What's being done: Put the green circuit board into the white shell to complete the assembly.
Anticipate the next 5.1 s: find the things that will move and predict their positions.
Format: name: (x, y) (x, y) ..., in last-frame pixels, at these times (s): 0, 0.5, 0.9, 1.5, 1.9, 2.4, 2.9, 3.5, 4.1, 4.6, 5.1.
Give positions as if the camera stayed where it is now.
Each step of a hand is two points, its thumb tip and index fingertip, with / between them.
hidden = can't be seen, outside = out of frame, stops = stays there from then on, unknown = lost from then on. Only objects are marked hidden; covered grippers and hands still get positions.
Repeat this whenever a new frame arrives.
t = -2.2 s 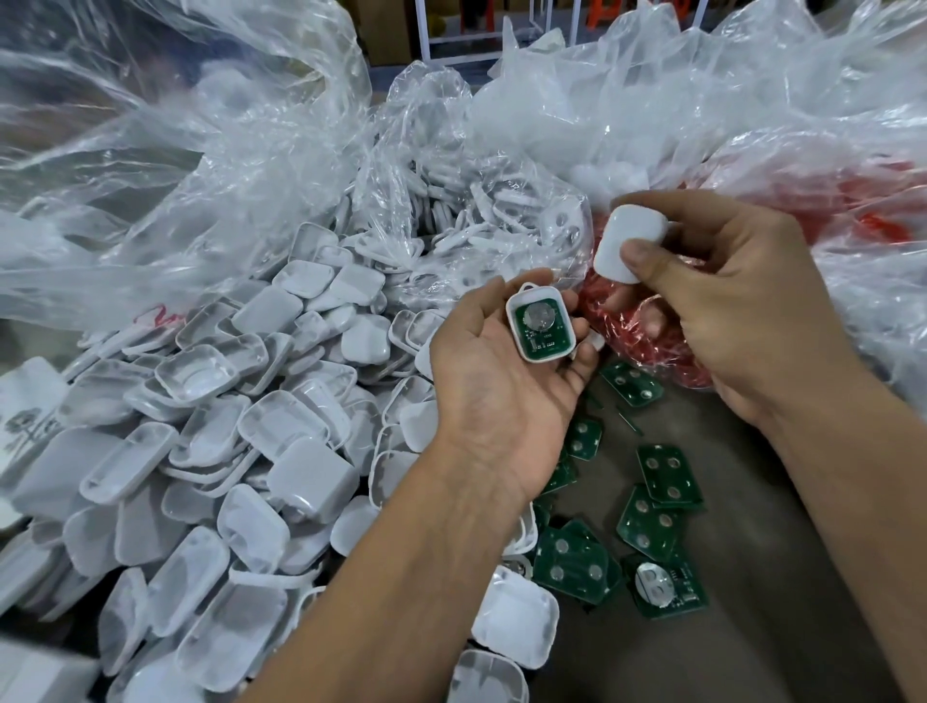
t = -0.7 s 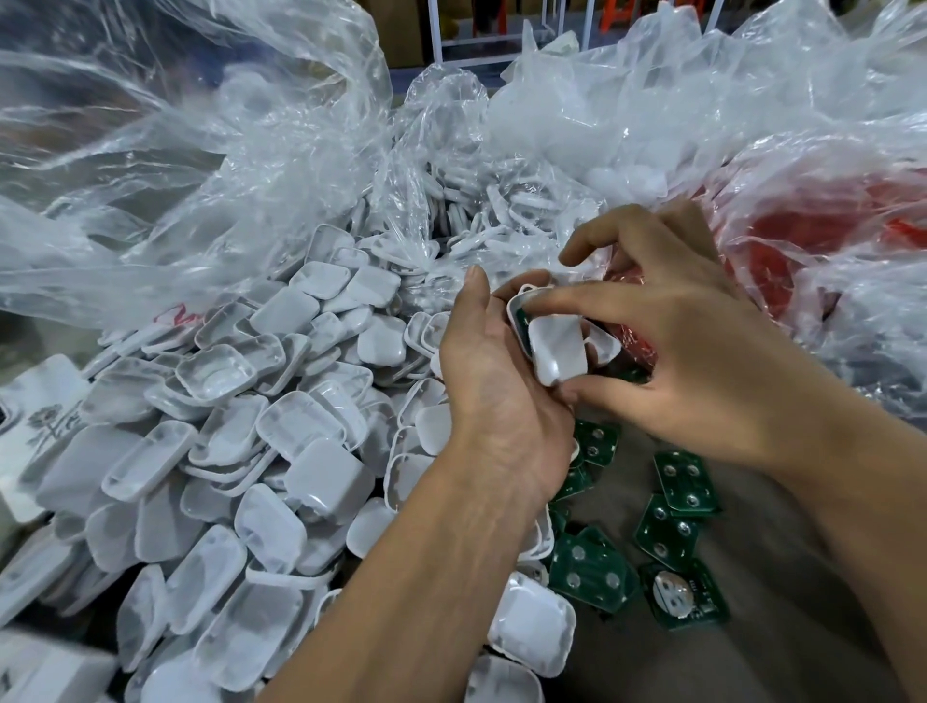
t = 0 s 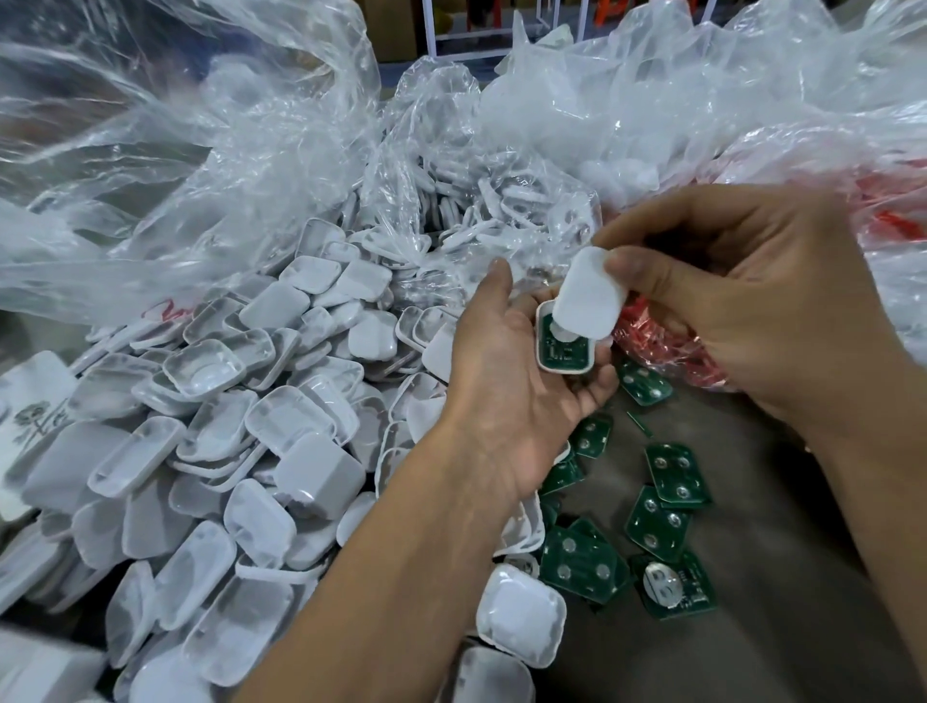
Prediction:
white shell with green circuit board and red-rimmed black face: (563, 345) (543, 346) (549, 360) (552, 364) (581, 326) (595, 286) (588, 302) (590, 315) (584, 298) (592, 298) (581, 299)
white back cover: (589, 293) (573, 333) (571, 340) (569, 337) (575, 332) (591, 286) (586, 300) (588, 312) (582, 303) (588, 294) (576, 297)
left hand: (509, 256)/(586, 284) (505, 250)/(596, 295) (500, 249)/(597, 293) (508, 255)/(592, 292) (535, 259)/(605, 296) (592, 292)/(584, 290) (578, 295)/(576, 292) (572, 293)/(576, 294) (571, 300)/(575, 285) (614, 324)/(586, 281) (585, 319)/(573, 286)
right hand: (607, 263)/(607, 240) (578, 304)/(579, 285) (569, 309)/(570, 293) (557, 335)/(559, 300) (583, 327)/(582, 325) (606, 275)/(608, 288) (602, 287)/(586, 262) (589, 297)/(583, 286) (588, 282)/(575, 282) (597, 266)/(597, 286) (586, 288)/(585, 284)

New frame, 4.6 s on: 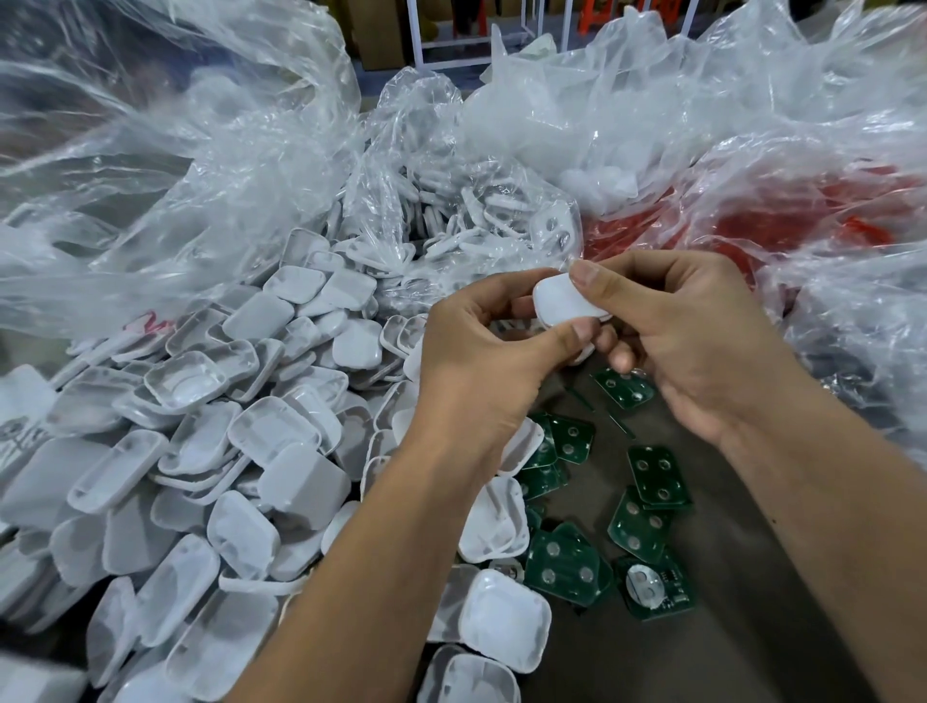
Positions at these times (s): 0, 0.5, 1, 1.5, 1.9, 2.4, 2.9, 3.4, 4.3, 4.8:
white shell with green circuit board and red-rimmed black face: (571, 304) (560, 305) (554, 312) (549, 314) (552, 312) (584, 288) (568, 296) (556, 308) (561, 325) (536, 337)
white back cover: (566, 300) (556, 304) (550, 309) (545, 309) (546, 309) (574, 290) hidden hidden hidden hidden
left hand: (592, 329)/(565, 287) (565, 325)/(553, 292) (562, 324)/(561, 302) (556, 326)/(555, 312) (553, 330)/(552, 310) (569, 329)/(574, 312) (535, 295)/(543, 294) (525, 301)/(539, 303) (541, 320)/(560, 324) (528, 317)/(530, 325)
right hand: (574, 273)/(575, 292) (565, 294)/(564, 291) (561, 292)/(558, 289) (555, 295)/(556, 291) (555, 299)/(559, 295) (616, 219)/(599, 283) (585, 259)/(572, 291) (569, 273)/(567, 306) (567, 292)/(590, 337) (545, 299)/(545, 339)

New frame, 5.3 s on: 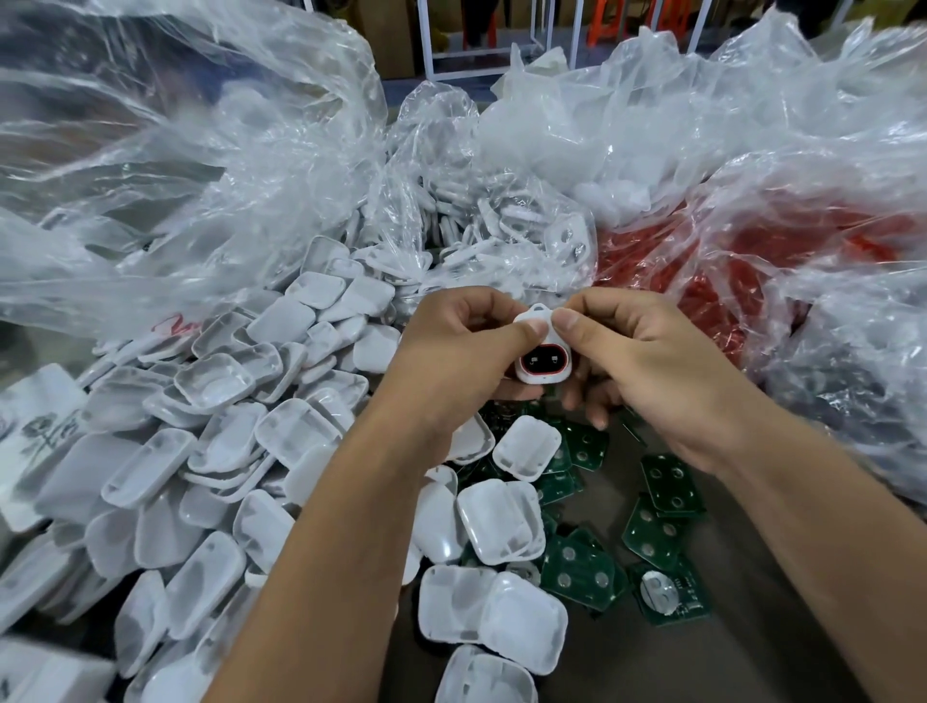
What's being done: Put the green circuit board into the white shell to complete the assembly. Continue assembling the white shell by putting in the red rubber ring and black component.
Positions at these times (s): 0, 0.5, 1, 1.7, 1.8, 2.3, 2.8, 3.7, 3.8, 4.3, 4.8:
white shell with green circuit board and red-rimmed black face: (542, 348) (226, 136) hidden hidden hidden hidden hidden hidden hidden hidden hidden
white front shell with oval opening and round hole: hidden hidden hidden hidden hidden hidden hidden (509, 321) (530, 336) (562, 347) (520, 312)
left hand: (535, 323)/(534, 338) (231, 207)/(296, 214) (229, 229)/(289, 224) (737, 323)/(737, 348) (903, 334)/(906, 350) (880, 390)/(915, 400) (577, 210)/(584, 202) (524, 306)/(507, 310) (543, 329)/(525, 319) (554, 357)/(584, 324) (499, 290)/(510, 303)
right hand: (556, 317)/(546, 351) (214, 71)/(224, 101) (190, 127)/(189, 134) outside outside (926, 383)/(912, 378) (887, 171)/(800, 211) (591, 318)/(562, 331) (605, 298)/(569, 317) (741, 264)/(766, 261) (892, 71)/(829, 63)

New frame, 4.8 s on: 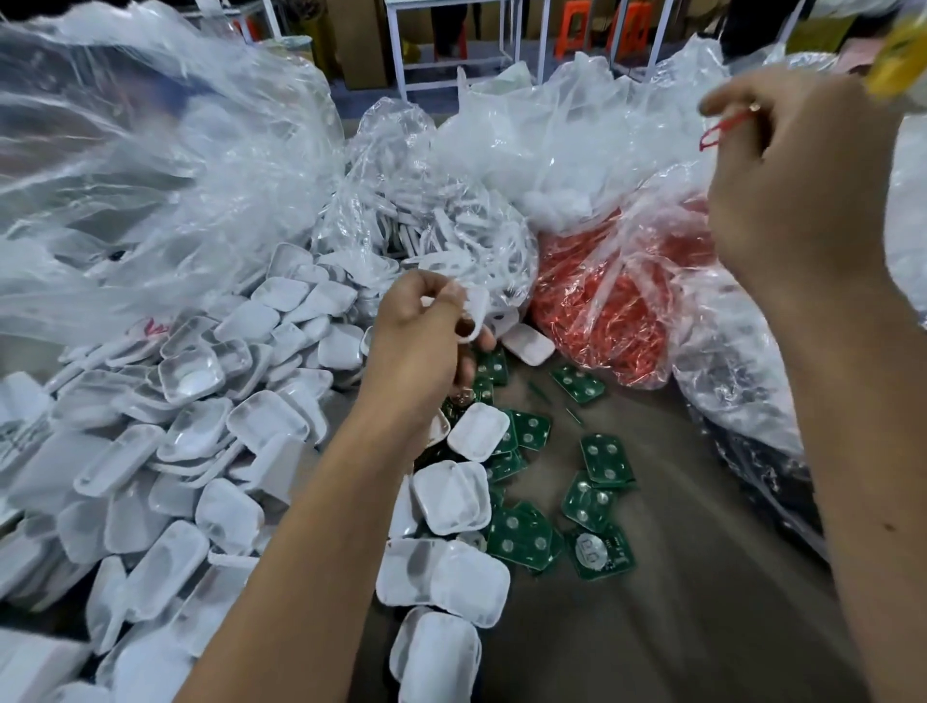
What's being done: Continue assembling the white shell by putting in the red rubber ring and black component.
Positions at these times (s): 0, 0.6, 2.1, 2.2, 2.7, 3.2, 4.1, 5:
white front shell with oval opening and round hole: (469, 310) (438, 310) (459, 333) (469, 334) (468, 325) (471, 329) (483, 317) (475, 300)
red rubber ring: (727, 128) (539, 341) hidden hidden (504, 315) (492, 319) (510, 308) (528, 293)
black oval component: hidden (566, 368) (538, 412) stops
small clump of red rubber rings: (710, 141) (529, 366) (510, 403) stops
left hand: (449, 291)/(460, 302) (435, 296)/(452, 287) (439, 328)/(460, 303) (456, 325)/(467, 298) (460, 304)/(452, 306) (463, 309)/(460, 305) (458, 302)/(469, 302) (479, 298)/(443, 304)
right hand: (759, 100)/(717, 91) (531, 338)/(490, 339) (550, 342)/(600, 336) (536, 342)/(583, 338) (516, 322)/(512, 306) (499, 322)/(507, 291) (520, 302)/(517, 294) (529, 308)/(506, 307)

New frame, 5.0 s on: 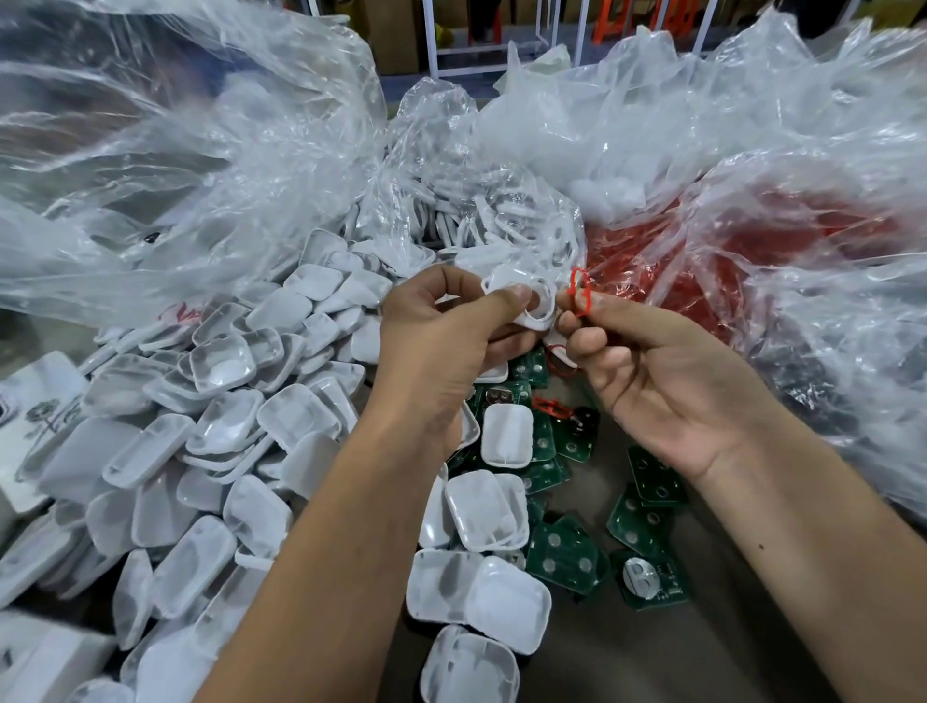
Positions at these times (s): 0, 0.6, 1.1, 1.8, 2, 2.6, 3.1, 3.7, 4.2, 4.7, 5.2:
white front shell with oval opening and round hole: (521, 296) (527, 322) (502, 306) (518, 306) (519, 314) (518, 326) (529, 319) (525, 352) (528, 355) (527, 346) (536, 326)
red rubber ring: (579, 290) (566, 297) (537, 306) (557, 301) (565, 318) (581, 330) (585, 303) (531, 353) (531, 353) (531, 352) (542, 339)
left hand: (526, 294)/(487, 299) (516, 324)/(539, 303) (548, 315)/(538, 303) (560, 323)/(544, 296) (563, 331)/(559, 303) (560, 319)/(563, 309) (519, 300)/(540, 287) (510, 305)/(520, 312) (510, 309)/(523, 313) (525, 321)/(526, 310) (537, 315)/(531, 300)
right hand: (580, 306)/(554, 304) (579, 297)/(576, 309) (560, 305)/(558, 300) (569, 304)/(564, 305) (572, 316)/(567, 315) (573, 325)/(574, 331) (601, 301)/(595, 300) (533, 340)/(529, 335) (535, 338)/(529, 330) (539, 339)/(537, 330) (555, 329)/(537, 330)

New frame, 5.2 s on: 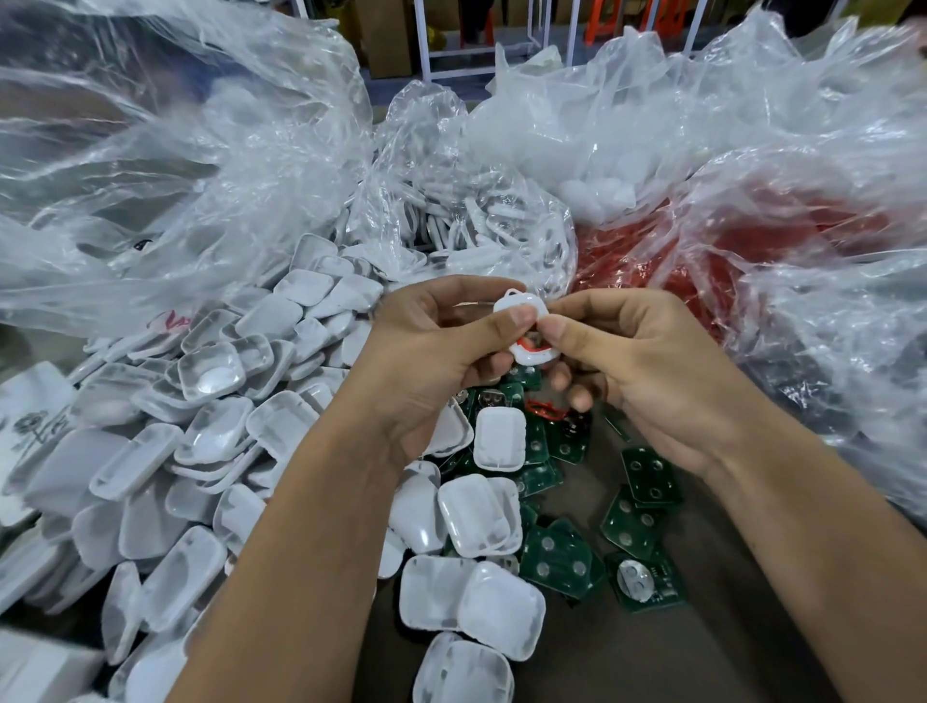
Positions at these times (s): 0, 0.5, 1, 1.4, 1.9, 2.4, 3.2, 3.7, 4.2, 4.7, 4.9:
white front shell with oval opening and round hole: (527, 328) (536, 310) (530, 325) (529, 327) (530, 308) (528, 306) (530, 322) (534, 323) (537, 302) (544, 289) (543, 282)
red rubber ring: (533, 341) (542, 320) (535, 319) (537, 319) (539, 318) (542, 318) (542, 322) (542, 325) (544, 308) (549, 308) (550, 303)
left hand: (528, 316)/(522, 302) (529, 318)/(525, 319) (521, 304)/(522, 316) (525, 304)/(516, 320) (527, 302)/(522, 322) (531, 307)/(535, 329) (534, 302)/(533, 321) (529, 308)/(535, 329) (504, 298)/(518, 309) (538, 310)/(533, 293) (535, 303)/(531, 286)
right hand: (546, 330)/(528, 332) (557, 311)/(544, 309) (540, 321)/(538, 323) (540, 320)/(537, 334) (545, 320)/(541, 332) (550, 327)/(547, 335) (552, 330)/(542, 327) (554, 327)/(541, 323) (594, 269)/(580, 290) (567, 298)/(560, 289) (572, 297)/(565, 278)

